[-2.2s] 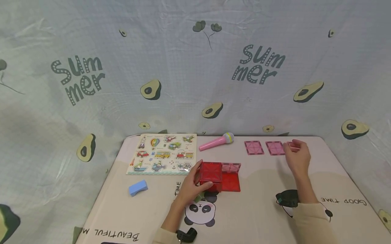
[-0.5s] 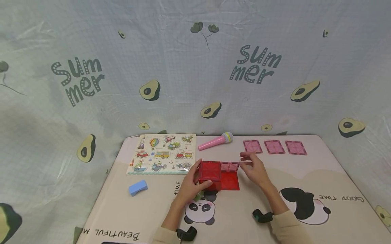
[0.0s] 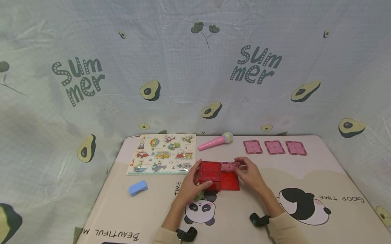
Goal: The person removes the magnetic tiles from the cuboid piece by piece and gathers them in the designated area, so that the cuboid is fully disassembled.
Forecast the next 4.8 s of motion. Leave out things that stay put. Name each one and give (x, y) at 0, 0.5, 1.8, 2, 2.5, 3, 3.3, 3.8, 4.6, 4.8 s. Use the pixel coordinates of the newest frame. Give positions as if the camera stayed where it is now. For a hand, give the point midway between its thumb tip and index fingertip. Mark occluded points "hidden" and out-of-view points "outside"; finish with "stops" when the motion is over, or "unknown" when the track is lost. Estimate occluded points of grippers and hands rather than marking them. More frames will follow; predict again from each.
pink square magnetic tile: (230, 167) (230, 167) (230, 166) (230, 165) (231, 162) (237, 159) (242, 160) (250, 162) (258, 165) (259, 165)
right hand: (232, 164) (231, 168) (232, 168) (232, 167) (234, 166) (240, 162) (245, 162) (255, 162) (264, 163) (263, 164)

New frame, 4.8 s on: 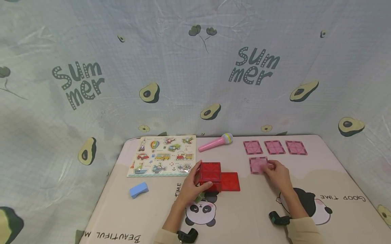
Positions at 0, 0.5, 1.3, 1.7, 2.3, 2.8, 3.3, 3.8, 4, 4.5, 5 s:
right hand: (264, 164) (263, 166) (263, 162) (260, 160) (248, 162) (238, 168) (230, 175) (228, 180) (228, 181) (229, 181) (233, 178)

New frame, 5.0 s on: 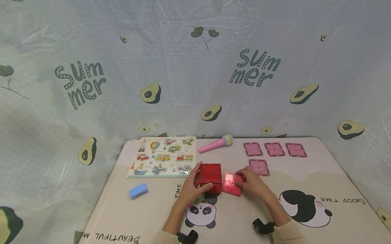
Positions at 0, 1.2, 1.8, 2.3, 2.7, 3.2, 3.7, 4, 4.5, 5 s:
red square magnetic tile: (233, 184) (256, 165) (275, 162) (285, 164) (286, 167) stops
right hand: (233, 180) (262, 164) (280, 163) (291, 166) (293, 168) (292, 170) (289, 171) (286, 171) (287, 170) (283, 163)

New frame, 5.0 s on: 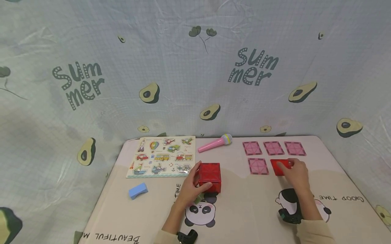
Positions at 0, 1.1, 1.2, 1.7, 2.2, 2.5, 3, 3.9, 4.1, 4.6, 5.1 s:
right hand: (282, 162) (251, 156) (247, 157) (229, 161) (215, 169) stops

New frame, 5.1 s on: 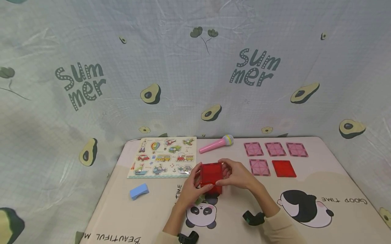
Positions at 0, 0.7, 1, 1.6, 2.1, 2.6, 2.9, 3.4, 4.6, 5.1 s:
red square magnetic tile: (212, 173) (218, 167) (223, 164) (238, 160) (257, 156) (279, 155) (290, 157) (301, 159) (309, 167) (310, 167)
right hand: (214, 172) (220, 166) (226, 162) (244, 156) (262, 158) (286, 156) (297, 158) (308, 159) (319, 168) (311, 169)

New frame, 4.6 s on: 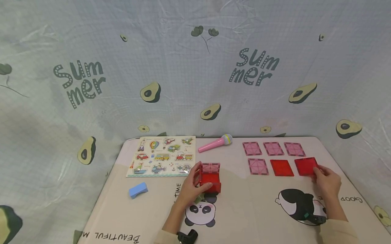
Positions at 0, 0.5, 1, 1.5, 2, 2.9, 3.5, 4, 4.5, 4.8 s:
right hand: (316, 167) (309, 168) (307, 169) (310, 164) (306, 155) (277, 150) (254, 157) (237, 166) (220, 177) (214, 182)

